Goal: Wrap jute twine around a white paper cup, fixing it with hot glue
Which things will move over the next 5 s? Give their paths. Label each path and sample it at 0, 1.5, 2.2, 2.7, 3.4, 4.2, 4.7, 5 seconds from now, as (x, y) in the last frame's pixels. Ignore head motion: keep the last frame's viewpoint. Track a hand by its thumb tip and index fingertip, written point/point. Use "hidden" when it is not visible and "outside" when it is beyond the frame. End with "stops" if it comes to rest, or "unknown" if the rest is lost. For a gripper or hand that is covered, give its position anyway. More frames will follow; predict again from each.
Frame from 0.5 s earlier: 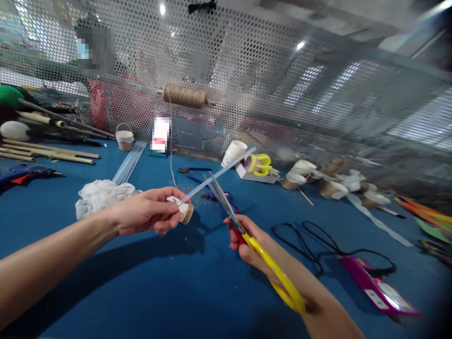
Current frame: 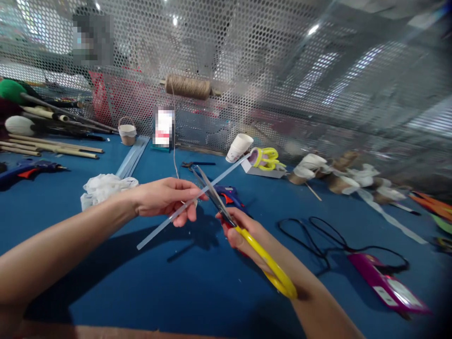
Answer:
scissors with red and yellow handles: (239, 231) (221, 241) (223, 249) (249, 258) stops
long translucent glue stick: (194, 201) (160, 242) (158, 252) (131, 243) (133, 161) hidden hidden hidden
short translucent glue stick: hidden hidden hidden (204, 189) (204, 189) (201, 191) (289, 189) (246, 206)
left hand: (204, 192)/(204, 201) (184, 219)/(204, 193) (184, 229)/(203, 204) (172, 209)/(176, 200) (155, 139)/(152, 135) (183, 173)/(188, 176) (228, 197)/(230, 184) (241, 265)/(234, 258)
right hand: (224, 229)/(217, 219) (212, 248)/(201, 244) (207, 252)/(203, 251) (241, 272)/(234, 253) (234, 206)/(239, 203) (240, 204)/(238, 206) (259, 180)/(252, 184) (238, 208)/(244, 204)

